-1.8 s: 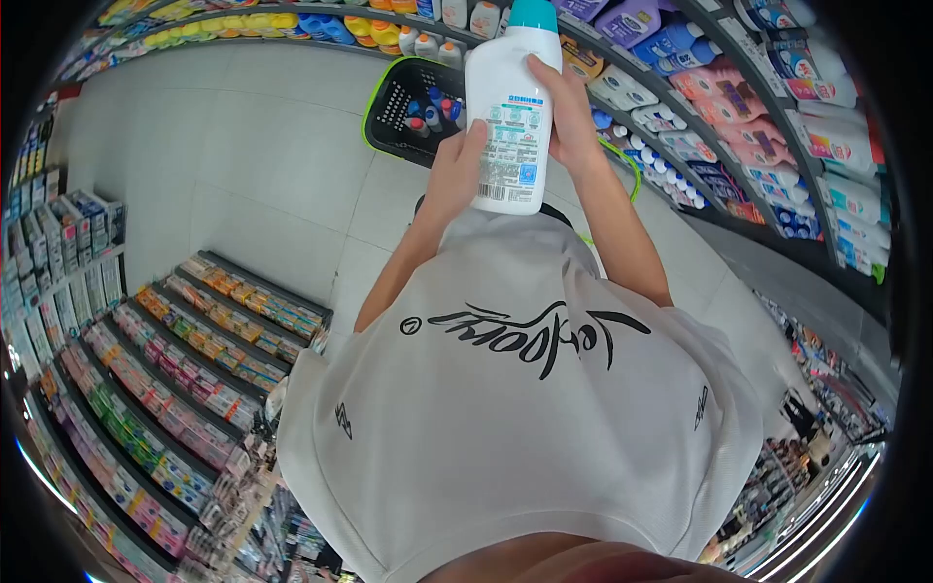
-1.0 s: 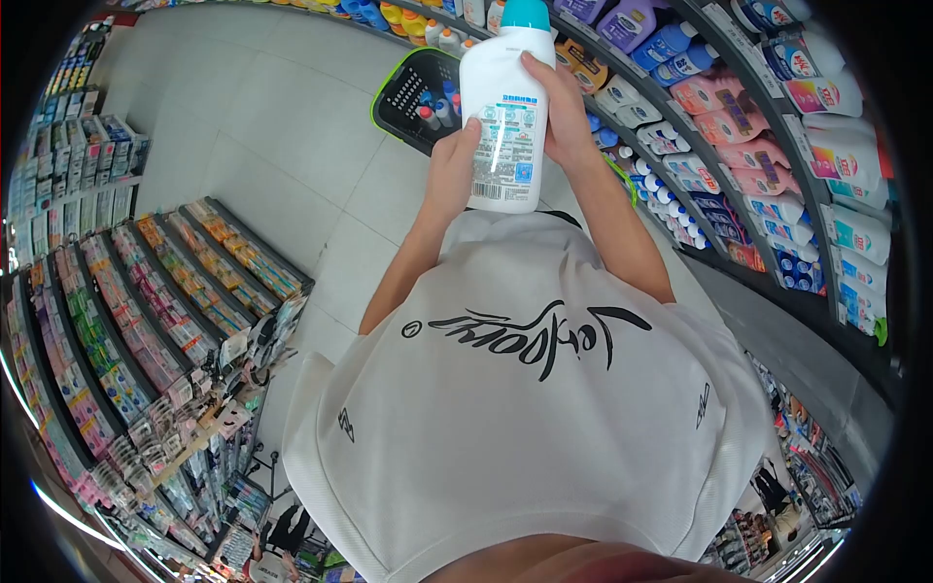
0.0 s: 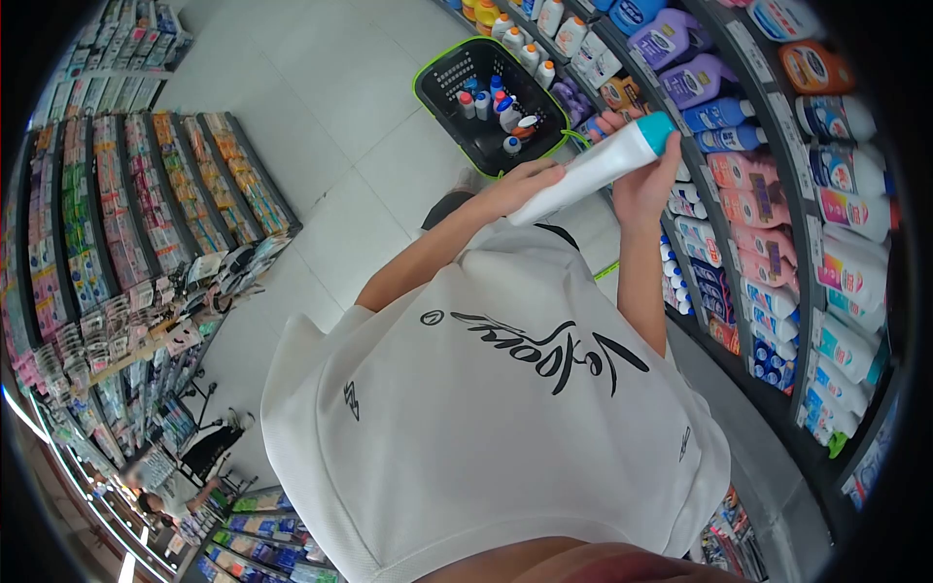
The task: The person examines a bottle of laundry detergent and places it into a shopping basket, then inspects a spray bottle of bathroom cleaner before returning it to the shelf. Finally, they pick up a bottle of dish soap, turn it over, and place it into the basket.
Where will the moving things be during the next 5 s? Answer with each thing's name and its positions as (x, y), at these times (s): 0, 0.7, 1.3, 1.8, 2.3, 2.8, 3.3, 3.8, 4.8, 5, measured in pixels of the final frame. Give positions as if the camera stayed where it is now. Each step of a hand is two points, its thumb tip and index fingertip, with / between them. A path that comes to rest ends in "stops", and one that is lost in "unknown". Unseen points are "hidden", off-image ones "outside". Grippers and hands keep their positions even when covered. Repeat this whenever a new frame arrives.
white detergent bottle with teal cap: (590, 171) (531, 126) (489, 125) (486, 127) (485, 125) (487, 118) stops
black shopping basket with green rim and handle: (490, 108) (490, 108) (490, 108) (490, 108) (490, 108) (490, 108) (506, 103) (515, 113) (527, 163) (539, 180)
left hand: (560, 171)/(566, 180) (512, 96)/(523, 106) (493, 99)/(487, 104) (485, 114)/(478, 118) (485, 120)/(482, 116) (480, 132)/(471, 140) (482, 162)/(470, 166) (537, 252)/(532, 248) (578, 328)/(578, 309) (589, 335)/(584, 326)
right hand: (679, 134)/(630, 112) (561, 50)/(510, 52) (491, 93)/(493, 104) (481, 114)/(482, 122) (486, 104)/(485, 112) (526, 139)/(527, 144) (599, 275)/(600, 284) (602, 264)/(597, 269) (613, 293)/(606, 296) (620, 304)/(613, 306)

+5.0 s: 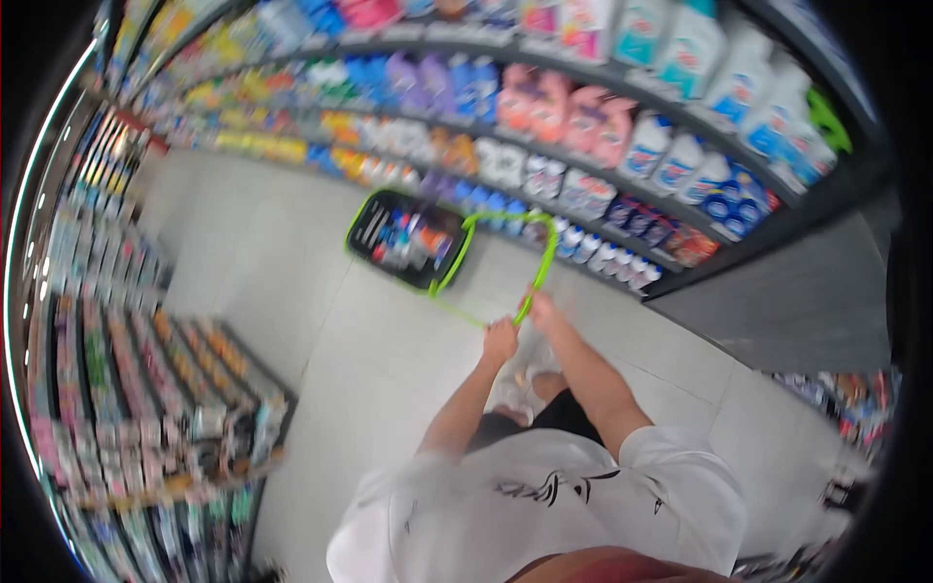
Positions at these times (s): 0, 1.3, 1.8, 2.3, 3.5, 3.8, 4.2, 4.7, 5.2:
black shopping basket with green rim and handle: (410, 240) (580, 298) (567, 299) (564, 299) stops
white bottle with white cap and blue label: (741, 80) (741, 80) (741, 80) (746, 101) (696, 142) (632, 225) (596, 239) (597, 226) (585, 225)
left hand: (518, 329)/(510, 325) (679, 359)/(673, 353) (704, 201)/(696, 185) (760, 96)/(733, 47) (699, 125)/(695, 118) (630, 200)/(630, 202) (599, 235)/(583, 215) (566, 270)/(580, 250) (555, 254)/(571, 243)
right hand: (527, 282)/(524, 290) (735, 340)/(728, 353) (720, 366)/(725, 372) (716, 373)/(726, 380) (684, 330)/(683, 328) (676, 221)/(669, 210) (605, 219)/(602, 211) (611, 197)/(605, 194) (598, 189)/(597, 191)

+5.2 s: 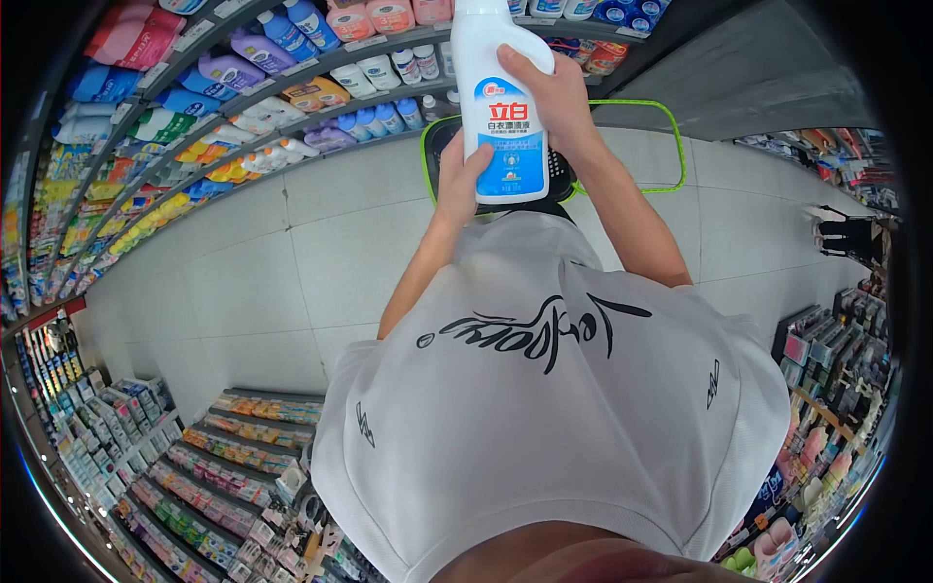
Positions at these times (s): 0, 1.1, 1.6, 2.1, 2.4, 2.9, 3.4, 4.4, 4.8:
white bottle with white cap and blue label: (501, 99) (488, 112) (502, 118) (487, 109) (482, 107) (493, 68) (537, 104) (511, 101) (507, 97)
left hand: (488, 146)/(496, 124) (449, 153)/(480, 138) (461, 159)/(491, 146) (441, 149)/(478, 133) (435, 150)/(470, 135) (503, 149)/(469, 130) (509, 157)/(497, 138) (521, 166)/(514, 142) (524, 166)/(504, 140)
right hand: (500, 58)/(496, 58) (478, 74)/(476, 66) (499, 85)/(496, 70) (477, 153)/(491, 105) (479, 193)/(489, 115) (486, 138)/(517, 57) (588, 71)/(500, 74) (559, 53)/(516, 55) (514, 31)/(504, 33)

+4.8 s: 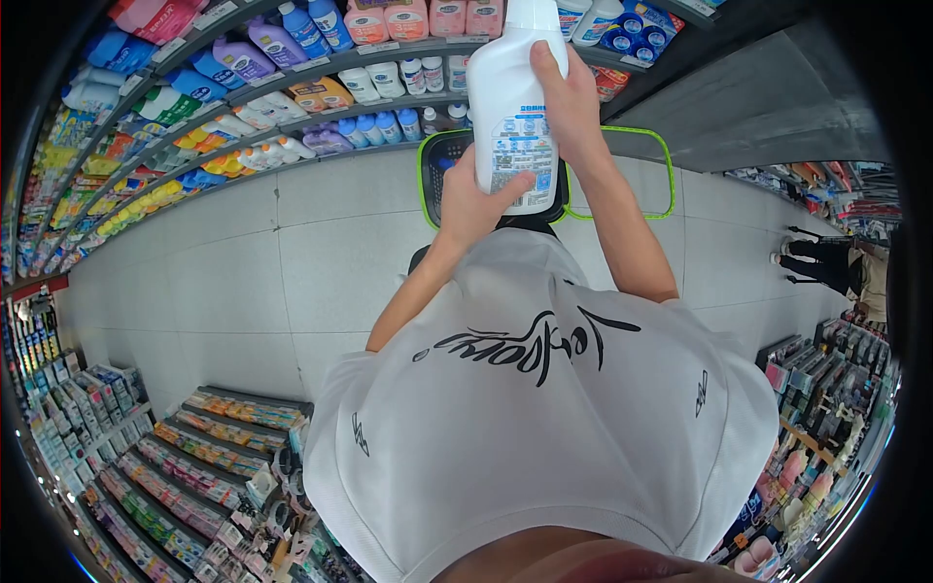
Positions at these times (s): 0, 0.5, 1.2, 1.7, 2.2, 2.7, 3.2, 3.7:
right hand: (537, 47)/(525, 49) (519, 45)/(512, 40) (512, 75)/(522, 48) (531, 76)/(545, 51) (525, 74)/(546, 48) (517, 81)/(539, 49) (507, 89)/(535, 48) (515, 77)/(544, 45)

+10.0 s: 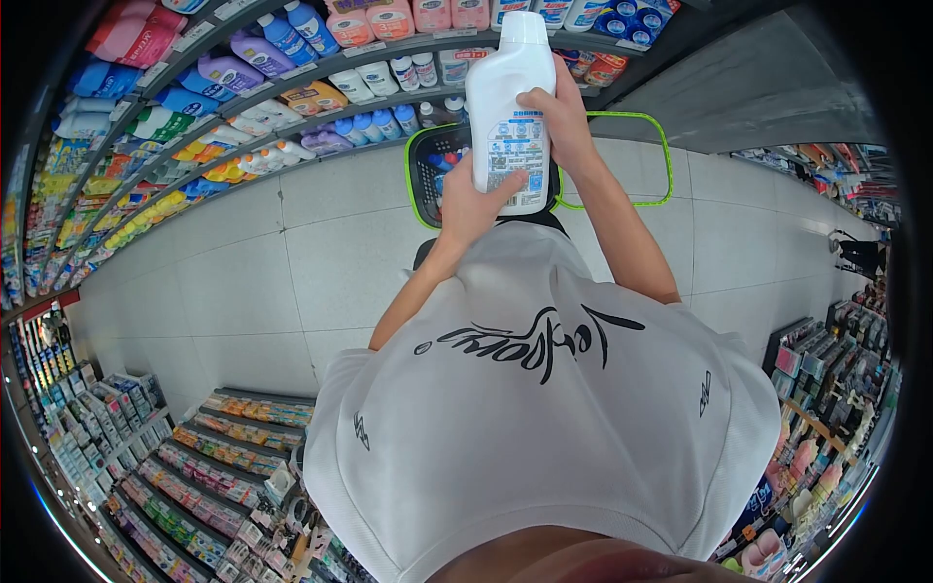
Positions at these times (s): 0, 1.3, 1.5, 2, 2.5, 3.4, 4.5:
right hand: (522, 96)/(525, 56) (523, 96)/(525, 55) (521, 96)/(524, 57) (519, 99)/(522, 57) (526, 107)/(523, 55) (533, 108)/(531, 62) (563, 72)/(470, 75)

